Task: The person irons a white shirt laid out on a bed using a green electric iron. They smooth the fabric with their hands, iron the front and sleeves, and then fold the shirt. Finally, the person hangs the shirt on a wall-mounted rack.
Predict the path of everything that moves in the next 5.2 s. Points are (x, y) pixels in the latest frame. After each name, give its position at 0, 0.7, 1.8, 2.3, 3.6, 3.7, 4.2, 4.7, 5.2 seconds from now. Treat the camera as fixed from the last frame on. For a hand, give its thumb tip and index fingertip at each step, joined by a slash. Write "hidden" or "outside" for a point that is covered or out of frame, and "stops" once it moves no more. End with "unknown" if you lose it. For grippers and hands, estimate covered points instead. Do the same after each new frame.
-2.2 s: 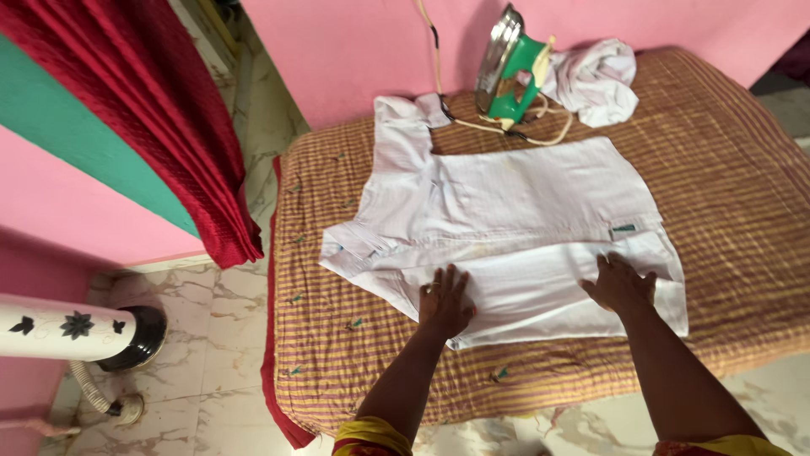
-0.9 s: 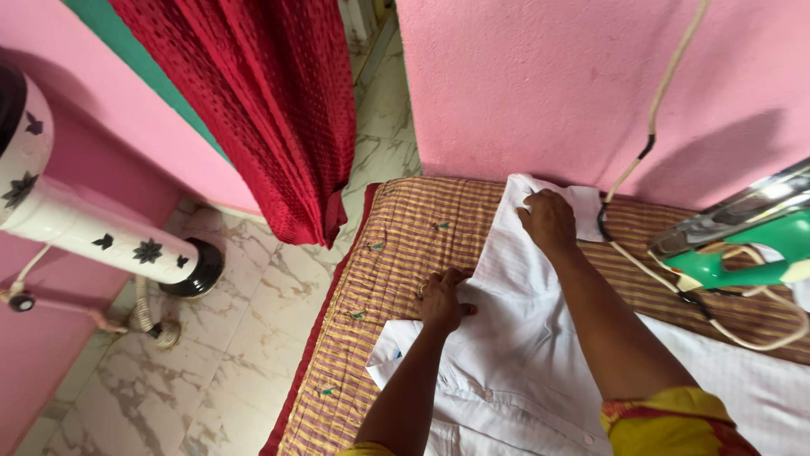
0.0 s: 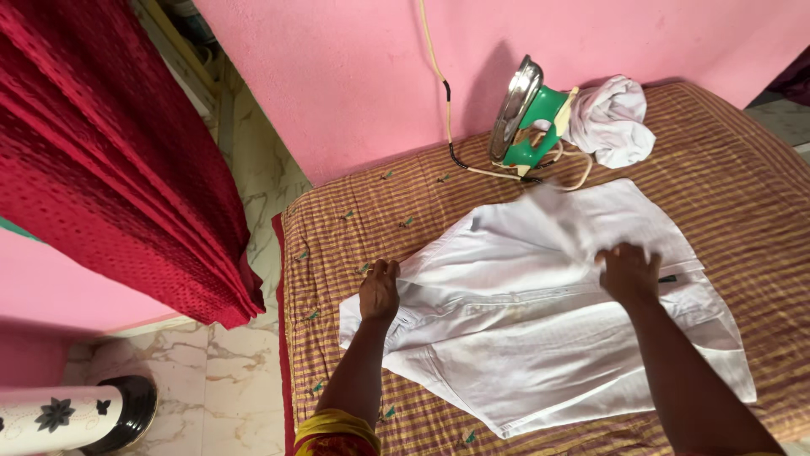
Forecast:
white button-up shirt: (544, 310) (540, 302) (539, 292) (548, 306) stops
left hand: (388, 279)/(395, 272) (393, 260)/(392, 246) (448, 267)/(454, 240) (434, 287)/(435, 285) (521, 219)/(518, 217) (519, 214)/(515, 212) (533, 215)/(529, 209) (545, 266)/(556, 254) (541, 264)/(549, 259)
right hand: (607, 271)/(602, 259) (561, 193)/(565, 190) (606, 127)/(613, 115) (652, 232)/(646, 238) (655, 236)/(652, 225) (657, 238)/(653, 229) (664, 224)/(680, 210) (649, 223)/(663, 215) (640, 227)/(676, 215)

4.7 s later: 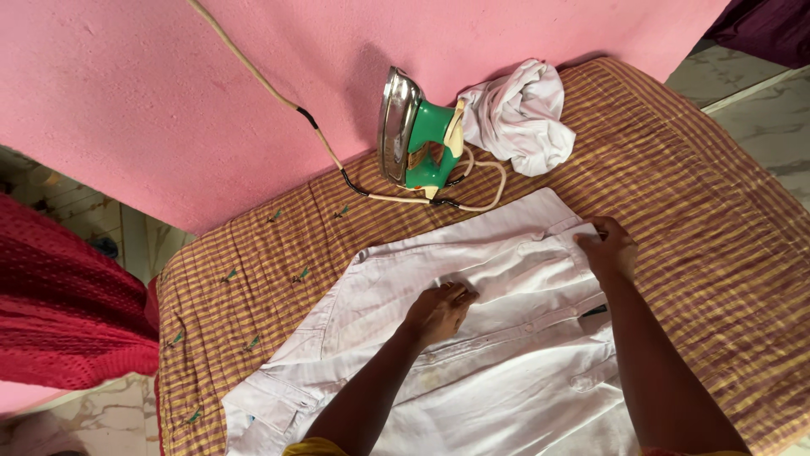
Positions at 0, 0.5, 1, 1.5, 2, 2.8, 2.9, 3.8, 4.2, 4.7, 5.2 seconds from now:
white button-up shirt: (475, 348) (475, 348) (471, 346) (471, 348) (462, 347) (464, 351) (465, 350) (453, 353) (464, 350) (456, 349) (442, 327)
left hand: (464, 310)/(475, 293) (456, 312)/(465, 306) (377, 258)/(375, 261) (371, 259)/(364, 244) (440, 284)/(443, 250) (403, 264)/(396, 241) (403, 256)/(396, 248) (427, 276)/(425, 243) (402, 291)/(386, 252) (356, 294)/(344, 264) (346, 292)/(340, 261)
right hand: (576, 238)/(591, 225) (566, 246)/(603, 229) (575, 240)/(593, 227) (573, 239)/(592, 224) (443, 285)/(453, 252) (480, 281)/(474, 276) (472, 290)/(465, 284) (434, 293)/(431, 261) (488, 267)/(509, 230) (477, 212)/(496, 179) (429, 143)/(431, 141)

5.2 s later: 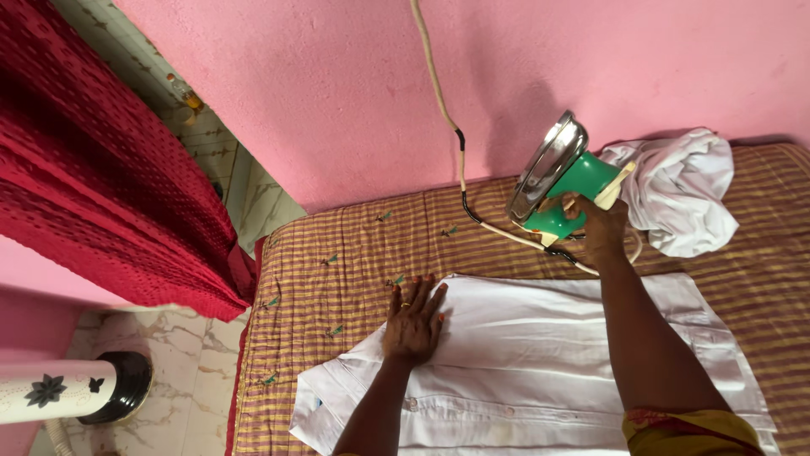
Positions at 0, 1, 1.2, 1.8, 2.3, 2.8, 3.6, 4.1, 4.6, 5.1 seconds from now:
white button-up shirt: (532, 386) (519, 447) (531, 437) (528, 440) (533, 446) (530, 451) (509, 438) (524, 436) stops
green electric iron: (566, 184) (460, 380) (431, 383) (437, 377) (432, 387) (443, 385) (484, 355) (492, 358) (492, 350) (484, 339)
left hand: (440, 314)/(442, 282) (393, 338)/(399, 320) (389, 337)/(397, 322) (390, 336)/(398, 322) (388, 333)/(399, 319) (398, 318)/(402, 310) (393, 318)/(391, 310) (390, 312)/(390, 304) (391, 312)/(389, 308) (389, 314)/(388, 311)
right hand: (572, 193)/(575, 191) (463, 333)/(475, 345) (434, 338)/(447, 351) (445, 335)/(467, 344) (436, 353)/(454, 352) (450, 351)/(467, 353) (481, 339)/(496, 319) (504, 366)/(498, 331) (499, 355)/(495, 323) (479, 335)/(484, 307)

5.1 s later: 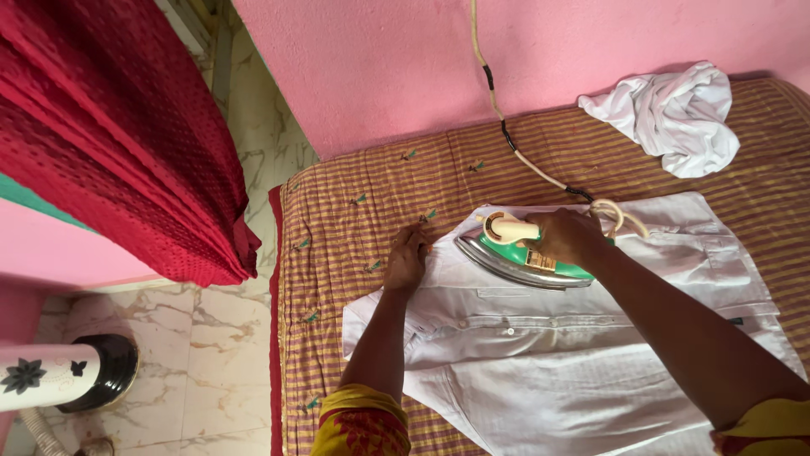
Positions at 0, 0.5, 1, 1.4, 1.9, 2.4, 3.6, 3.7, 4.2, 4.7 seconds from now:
green electric iron: (532, 251) (523, 249) (521, 244) (529, 264) (539, 269) (545, 242) (586, 275) (588, 271) (591, 232) (606, 264)
left hand: (426, 244)/(424, 242) (417, 234)/(418, 230) (422, 236)/(420, 224) (430, 243)/(424, 222) (428, 247)/(429, 222) (455, 238)/(452, 206) (493, 242)/(503, 215) (510, 249)/(511, 217) (519, 259)/(506, 212) (519, 260)/(508, 214)
right hand: (521, 252)/(521, 227) (514, 251)/(513, 224) (517, 244)/(518, 222) (526, 269)/(521, 242) (534, 271)/(532, 248) (539, 245)/(551, 223) (584, 249)/(609, 241) (584, 246)/(610, 241) (591, 202)/(619, 196) (609, 237)/(637, 233)

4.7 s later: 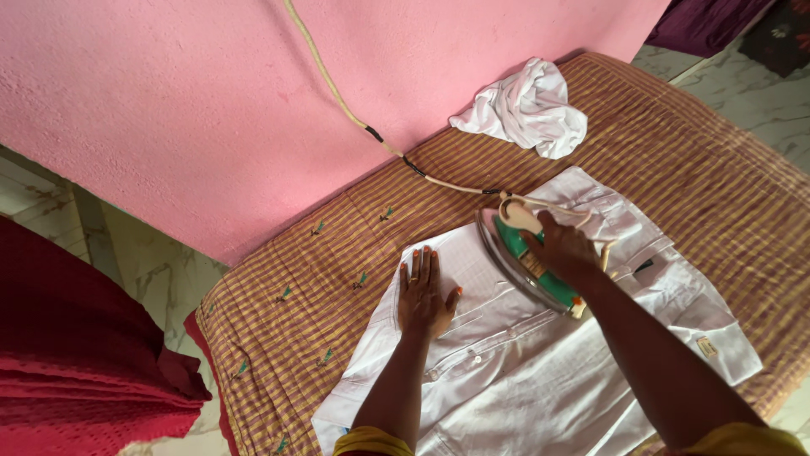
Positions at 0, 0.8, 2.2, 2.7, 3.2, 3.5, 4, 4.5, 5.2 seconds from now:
green electric iron: (532, 260) (533, 250) (476, 263) (543, 263) (549, 234) (581, 241) (566, 220) (588, 237) (605, 221)
left hand: (459, 288)/(431, 249) (425, 286)/(425, 260) (419, 278)/(389, 249) (416, 284)/(416, 253) (488, 264)/(460, 235) stops
right hand: (524, 236)/(544, 223) (527, 244)/(530, 223) (462, 260)/(465, 235) (530, 245)/(549, 232) (539, 216)/(554, 200) (571, 223)/(589, 207) (555, 196)/(572, 178) (592, 215)/(600, 205) (608, 197)/(615, 180)

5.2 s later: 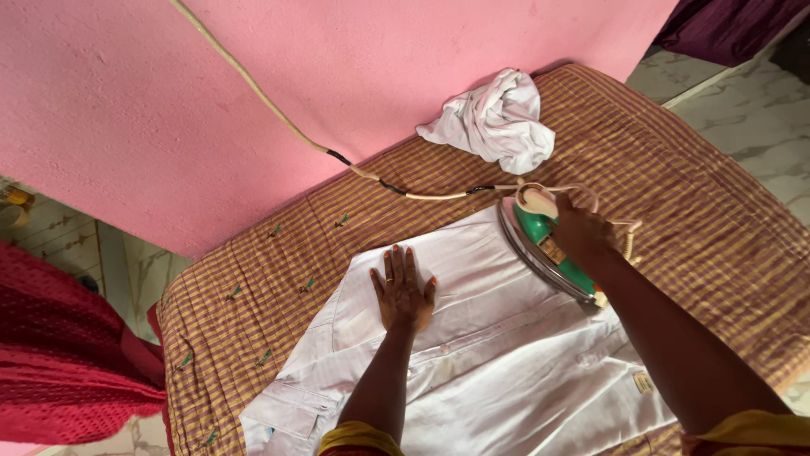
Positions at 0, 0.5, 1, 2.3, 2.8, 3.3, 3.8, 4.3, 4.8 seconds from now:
green electric iron: (551, 247) (573, 225) (586, 238) (634, 213) (634, 213) (635, 211) (637, 232) (546, 268) (551, 216)
left hand: (431, 281)/(406, 249) (483, 273)/(463, 240) (484, 272)/(464, 237) (566, 251)/(565, 249) (552, 254)/(558, 239) (576, 274)/(561, 221) (491, 278)/(460, 231) (485, 289)/(454, 238) (486, 291)/(453, 238)
right hand: (554, 223)/(564, 206) (578, 198)/(597, 186) (588, 214)/(606, 203) (640, 189)/(661, 174) (641, 189)/(662, 176) (641, 191)/(660, 175) (626, 203)/(651, 184) (539, 249)/(560, 232) (560, 194)/(576, 185)

